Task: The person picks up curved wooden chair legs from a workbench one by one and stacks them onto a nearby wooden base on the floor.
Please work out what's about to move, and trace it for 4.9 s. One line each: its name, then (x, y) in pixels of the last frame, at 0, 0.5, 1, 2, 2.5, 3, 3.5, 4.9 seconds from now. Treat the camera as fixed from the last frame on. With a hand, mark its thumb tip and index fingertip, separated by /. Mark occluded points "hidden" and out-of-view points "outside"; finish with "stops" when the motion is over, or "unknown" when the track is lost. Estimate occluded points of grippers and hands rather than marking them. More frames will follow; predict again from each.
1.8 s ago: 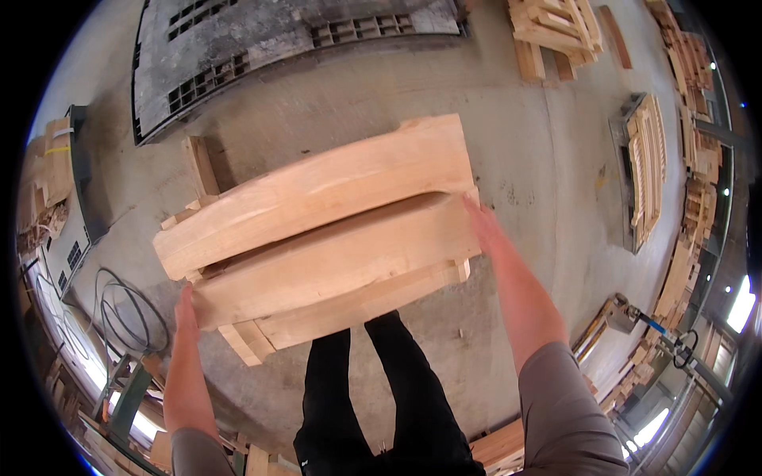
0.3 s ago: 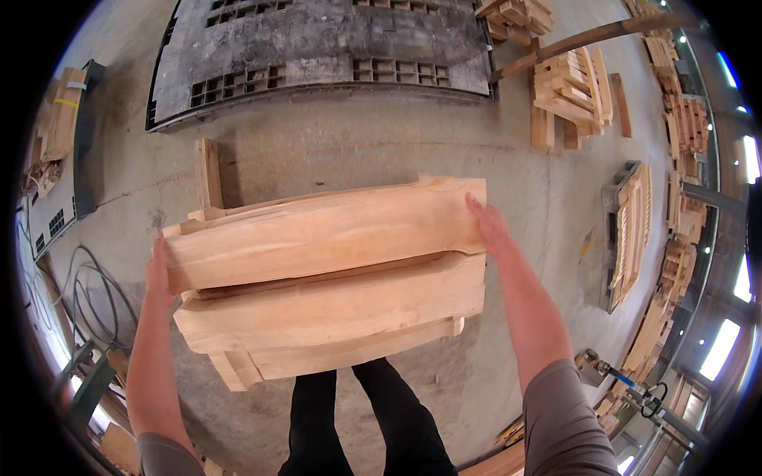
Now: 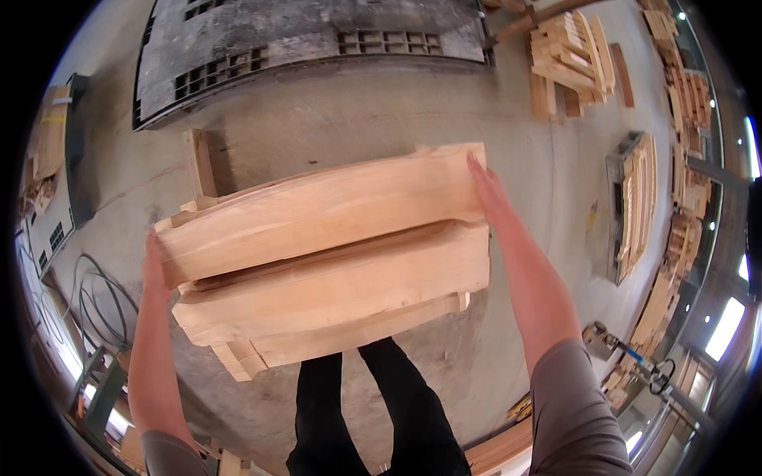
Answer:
pair of curved wooden chair legs: (319, 211) (335, 210) (335, 210) (311, 210) (346, 197) (305, 188) stops
pair of curved wooden chair legs: (336, 286) (339, 285) (341, 283) (329, 289) (356, 276) (316, 260) stops
left hand: (151, 232)/(166, 240) (155, 286)/(173, 284) (167, 296)/(184, 295) (273, 251)/(238, 194) (340, 226)/(341, 162) (296, 344)/(262, 317) (308, 473)/(301, 468) outside
right hand: (470, 158)/(467, 168) (466, 235)/(463, 235) (460, 231)/(465, 232) (438, 301)/(436, 298) (376, 280)/(379, 287) (405, 364)/(413, 361) (477, 359)/(482, 360) (203, 468)/(197, 456)

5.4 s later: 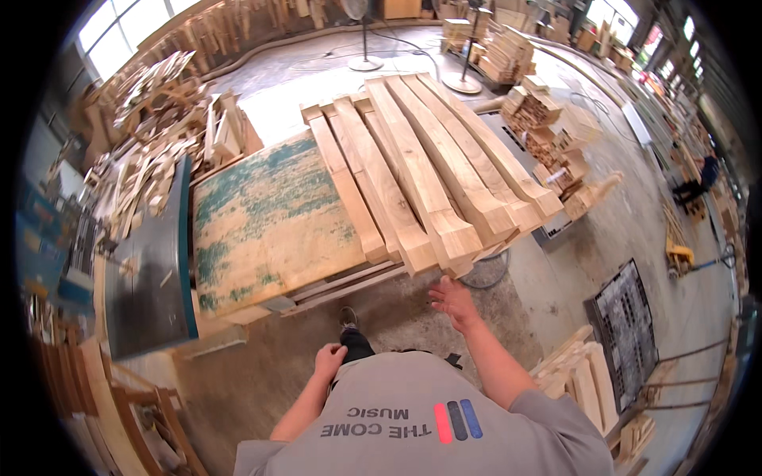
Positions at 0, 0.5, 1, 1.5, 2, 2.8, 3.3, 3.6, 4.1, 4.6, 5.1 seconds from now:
curved wooden chair leg: (380, 184) (375, 175) (357, 189) (323, 221) (320, 221) stops
curved wooden chair leg: (413, 167) (413, 167) (413, 167) (413, 167) (413, 167) (416, 162) (415, 211) (396, 226) (332, 225) (299, 230) (309, 234)
left hand: (345, 348)/(340, 346) (349, 267)/(347, 265) (386, 266)/(391, 272) (364, 283)/(362, 291) (340, 292)/(335, 295) (392, 265)/(384, 258) (430, 241)/(427, 247) (417, 251)/(415, 256) (353, 250)/(362, 254) (306, 245)/(315, 249) (312, 273)/(306, 260)
right hand: (443, 278)/(437, 281) (440, 266)/(433, 269) (395, 308)/(393, 304) (386, 318)/(380, 318) (420, 292)/(404, 303) (465, 248)/(449, 254) (441, 335)/(449, 327) (416, 355)/(453, 341) (383, 353)/(407, 326) (323, 332)/(358, 312) (364, 335)/(384, 339)

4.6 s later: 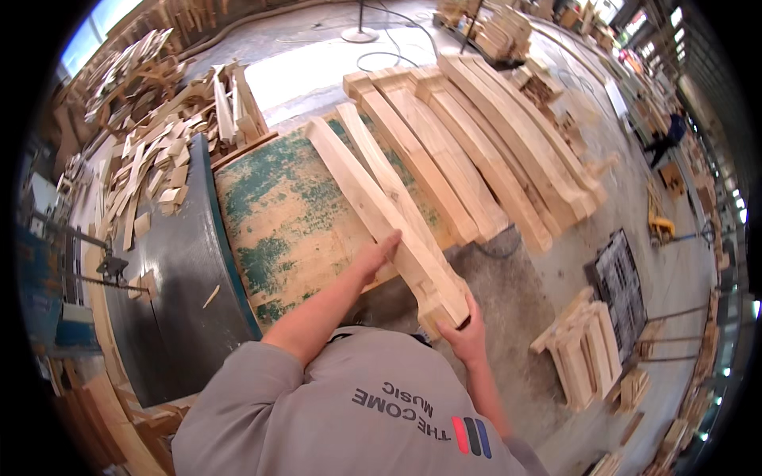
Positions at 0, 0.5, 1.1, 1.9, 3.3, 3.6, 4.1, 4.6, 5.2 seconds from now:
curved wooden chair leg: (395, 190) (395, 190) (410, 200) (454, 252) (459, 254) (453, 262) (452, 261) (444, 267) (472, 338)
curved wooden chair leg: (379, 217) (364, 217) (381, 205) (418, 262) (425, 280) (414, 283) (415, 283) (402, 274) (422, 324)
left hand: (396, 233)/(392, 235) (386, 260)/(370, 247) (402, 249)/(395, 240) (455, 311)/(445, 309) (396, 157)/(369, 164) (382, 159)/(356, 164) (383, 161)/(360, 166) (369, 152)/(355, 160) (412, 239)/(397, 243)
right hand: (440, 321)/(464, 295) (460, 315)/(467, 315) (451, 282)/(446, 284) (499, 344)/(498, 334) (509, 345)/(501, 351) (508, 339)/(497, 353) (515, 343)/(499, 351) (506, 334)/(488, 345) (530, 380)/(510, 390)

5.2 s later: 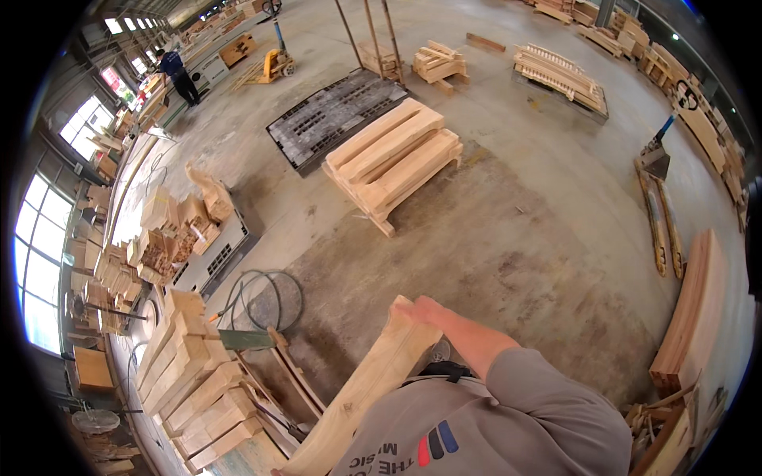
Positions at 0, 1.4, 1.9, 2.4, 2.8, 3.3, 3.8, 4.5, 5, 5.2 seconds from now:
curved wooden chair leg: (348, 399) (421, 174) (421, 160) (418, 169) stops
curved wooden chair leg: (362, 408) (430, 188) (429, 170) (426, 178) stops
left hand: (275, 457)/(286, 458) (325, 203)/(328, 222) (348, 197)/(353, 213) (349, 204)/(353, 217) (349, 210)/(354, 229) (350, 202)/(355, 218) (351, 202)/(358, 214) (352, 210)/(359, 217) (350, 208)/(354, 223) (348, 211)/(352, 224)
right hand: (395, 307)/(417, 313) (476, 132)/(489, 146) (453, 118)/(463, 130) (453, 131)/(460, 140) stops

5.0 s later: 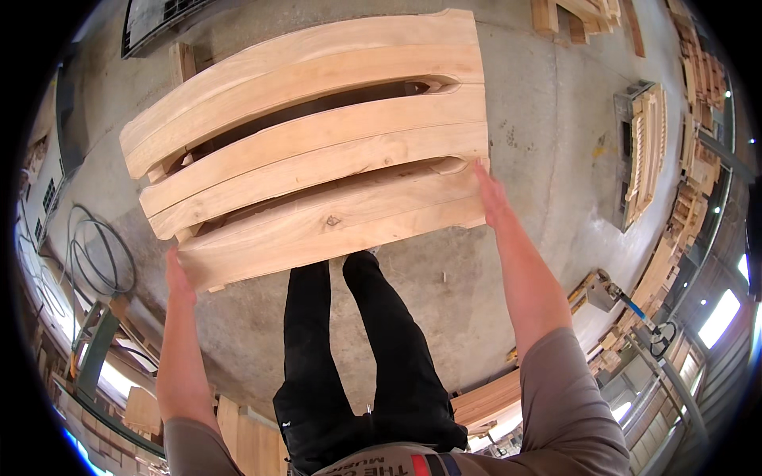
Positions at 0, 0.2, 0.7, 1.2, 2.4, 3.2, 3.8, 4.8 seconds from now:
curved wooden chair leg: (331, 213) (327, 212) (300, 201) stops
curved wooden chair leg: (337, 242) (333, 242) (299, 224) stops
left hand: (172, 245)/(183, 250) (169, 249)/(179, 250) (232, 328)/(223, 327) (336, 415)/(345, 413) (337, 416)/(344, 410) (325, 417)/(328, 408) (276, 441)/(281, 442) unknown
right hand: (476, 162)/(477, 174) (473, 160)/(473, 175) (467, 258)/(474, 244) (459, 258)/(466, 246) (210, 358)/(210, 348) (217, 421)/(216, 414) (217, 401)/(222, 390) (143, 340)/(149, 341)

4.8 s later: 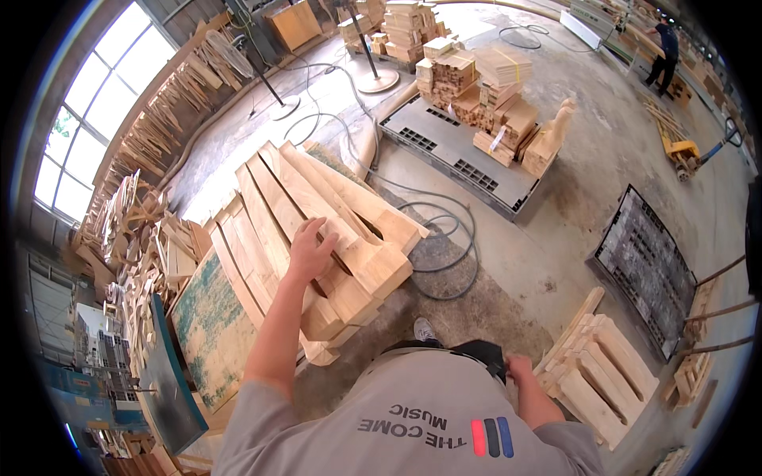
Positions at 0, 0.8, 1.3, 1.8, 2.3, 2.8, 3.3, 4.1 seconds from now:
long thin wooden strip: hidden (351, 188) (389, 202) (549, 255) (580, 389) (561, 385) (557, 380) (593, 321)
left hand: (333, 236)/(323, 220) (348, 229)/(321, 211) (340, 225)/(315, 208) (337, 198)/(310, 185) (405, 262)/(401, 240) (346, 452)/(332, 446) (374, 454)/(368, 444) (409, 367)/(402, 368)
right hand: (504, 358)/(507, 365) (412, 242)/(418, 243) (453, 250)/(450, 249) (521, 364)/(515, 372) (528, 442)/(512, 450) (532, 440)/(513, 441) (517, 438)/(500, 443) (550, 381)/(549, 385)

